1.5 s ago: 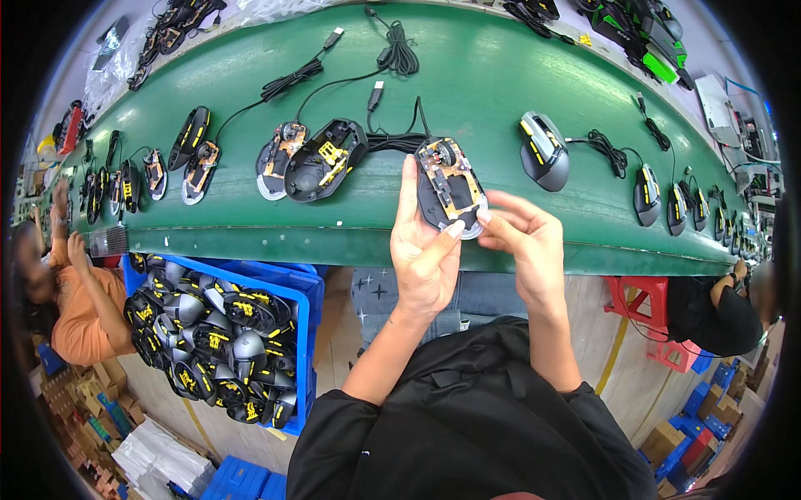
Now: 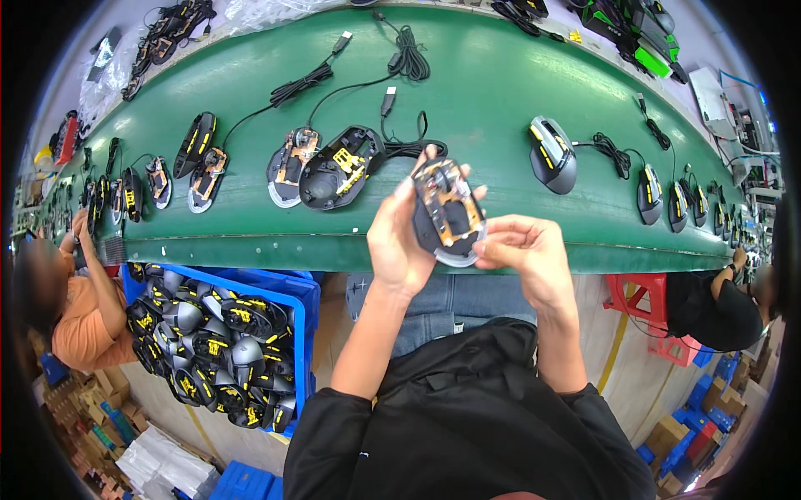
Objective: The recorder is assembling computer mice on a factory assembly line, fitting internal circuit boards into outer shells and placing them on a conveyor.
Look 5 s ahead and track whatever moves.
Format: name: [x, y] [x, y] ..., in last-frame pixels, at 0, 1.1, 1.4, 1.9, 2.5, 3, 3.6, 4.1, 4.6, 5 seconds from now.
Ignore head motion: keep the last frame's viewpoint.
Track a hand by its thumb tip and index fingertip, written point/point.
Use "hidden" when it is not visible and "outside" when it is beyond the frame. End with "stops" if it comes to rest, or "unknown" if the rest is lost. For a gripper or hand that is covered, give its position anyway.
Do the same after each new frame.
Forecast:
wired mouse base with circuit board: [448, 212] [468, 214] [495, 218] [510, 206] [574, 174] [595, 188] stops
grey, black and yellow mouse shell: [552, 155] [476, 205] [494, 215] [509, 202] [574, 170] [595, 185] stops
wired mouse base with circuit board: [290, 166] [290, 166] [290, 166] [290, 166] [290, 166] [338, 148] [351, 191] [371, 216] [379, 217] [369, 226]
grey, black and yellow mouse shell: [340, 167] [340, 167] [340, 167] [340, 167] [340, 167] [391, 165] [466, 121] stops
left hand: [409, 182]/[439, 150] [474, 201]/[472, 166] [462, 199]/[473, 180] [516, 253]/[488, 179] [485, 222]/[457, 174] [350, 153]/[314, 125] [377, 177]/[361, 153] [379, 195]/[373, 157] [357, 188]/[376, 155] [365, 191]/[377, 155]
right hand: [481, 240]/[478, 225] [469, 244]/[475, 192] [501, 236]/[511, 189] [518, 181]/[511, 179] [589, 159]/[580, 147] [397, 203]/[405, 118] [384, 177]/[384, 147] [411, 188]/[404, 165] [417, 178]/[421, 162] [418, 193]/[407, 181]

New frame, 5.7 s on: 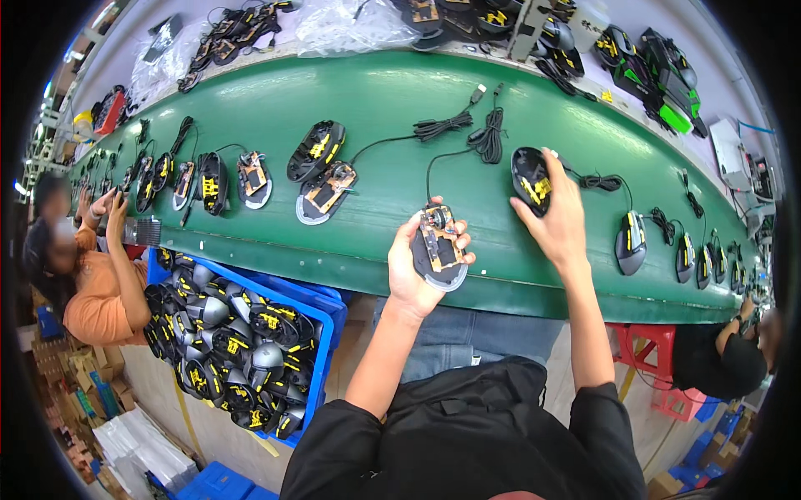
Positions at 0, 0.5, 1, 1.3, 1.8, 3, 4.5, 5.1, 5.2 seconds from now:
wired mouse base with circuit board: [439, 246] [434, 246] [444, 248] [429, 259] [425, 258] [492, 249] [569, 249] stops
grey, black and yellow mouse shell: [532, 181] [560, 244] [477, 238] [447, 252] [435, 252] [494, 246] [569, 247] stops
wired mouse base with circuit board: [325, 192] [325, 192] [325, 192] [325, 192] [325, 192] [325, 192] [384, 205] [409, 259] [410, 262]
left hand: [414, 215]/[437, 198] [412, 216]/[438, 199] [430, 215]/[443, 192] [414, 228]/[434, 190] [438, 240]/[440, 202] [512, 271]/[484, 241] [405, 220]/[377, 192] [392, 232]/[426, 213] [393, 234]/[426, 213]
right hand: [520, 196]/[545, 150] [579, 253]/[553, 193] [475, 239]/[480, 197] [447, 260]/[462, 213] [444, 278]/[463, 212] [527, 197]/[502, 212] [431, 201]/[444, 188] [442, 240]/[444, 220] [448, 246]/[444, 233]

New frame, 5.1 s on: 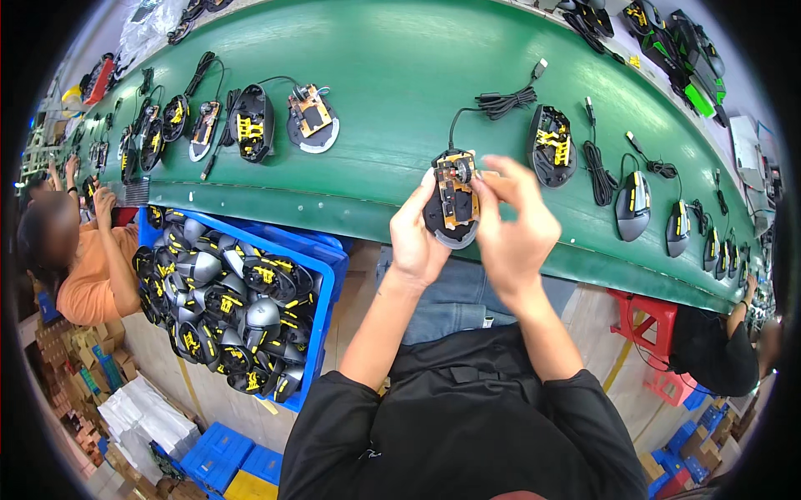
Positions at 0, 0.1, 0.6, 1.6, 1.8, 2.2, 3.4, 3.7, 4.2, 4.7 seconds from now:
wired mouse base with circuit board: [454, 199] [456, 203] [474, 218] [466, 198] [473, 205] [483, 211] [483, 195] [491, 201] [503, 212] [499, 180]
grey, black and yellow mouse shell: [552, 145] [552, 145] [552, 145] [519, 177] [533, 185] [530, 175] [487, 187] [489, 197] [505, 208] [501, 178]
left hand: [424, 172]/[463, 155] [425, 174]/[463, 155] [446, 187]/[484, 166] [434, 158]/[475, 148] [442, 161]/[480, 151] [450, 168]/[489, 157] [463, 174]/[479, 134] [475, 181]/[470, 156] [511, 241]/[495, 170] [475, 171]/[504, 170]
right hand: [483, 185]/[488, 162] [490, 192]/[489, 176] [494, 223]/[466, 198] [490, 197]/[567, 139] [514, 210]/[571, 129] [560, 144]/[535, 128] [472, 218]/[513, 150] [499, 217]/[521, 167] [529, 203]/[531, 180] [518, 141]/[505, 159]

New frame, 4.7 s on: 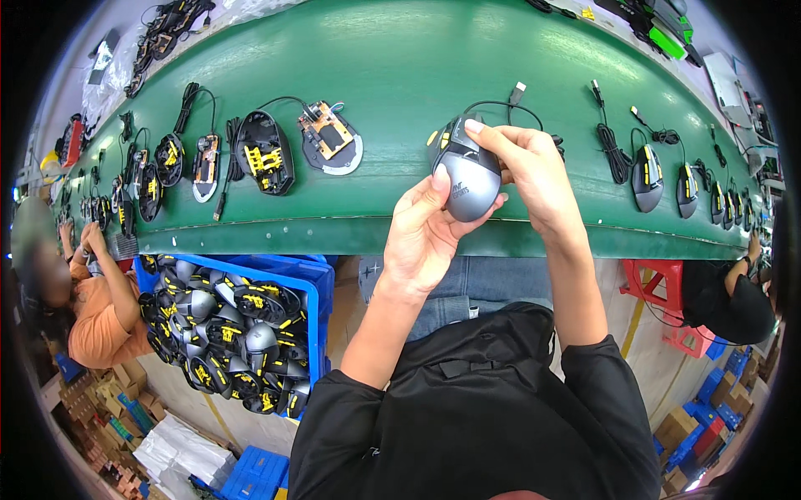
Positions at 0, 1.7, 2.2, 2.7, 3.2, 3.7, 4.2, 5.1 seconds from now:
wired mouse base with circuit board: [467, 171] hidden [595, 160] stops
grey, black and yellow mouse shell: [467, 169] hidden [595, 157] stops
wired mouse base with circuit board: [330, 137] [361, 131] [423, 194] [426, 201] [417, 212] [389, 189] [422, 210] [424, 208]
grey, black and yellow mouse shell: [265, 152] [265, 152] [265, 152] [265, 152] [265, 152] [265, 152] [318, 146] [451, 112]
left hand: [432, 169]/[468, 160] [382, 142]/[321, 116] [371, 164]/[410, 137] [374, 173]/[418, 148] [383, 181]/[422, 162] [374, 168]/[415, 152] [392, 169]/[429, 175] [369, 167]/[415, 159]
right hand: [472, 127]/[467, 148] [571, 105]/[570, 104] [433, 175]/[438, 148] [434, 187]/[428, 168] [437, 233]/[418, 204] [419, 230]/[408, 194] [311, 136]/[284, 110] [428, 76]/[453, 48]

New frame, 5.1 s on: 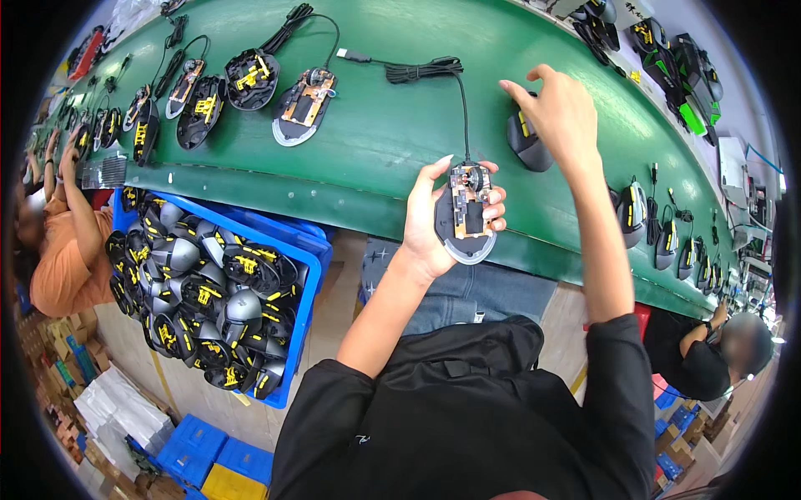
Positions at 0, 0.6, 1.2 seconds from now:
wired mouse base with circuit board: [467, 212] [465, 194] [471, 196]
grey, black and yellow mouse shell: [528, 135] [492, 195] [489, 189]
left hand: [444, 159]/[494, 167] [434, 156]/[471, 138] [438, 166]/[474, 140]
right hand: [515, 94]/[542, 79] [473, 204]/[490, 161] [477, 198]/[490, 153]

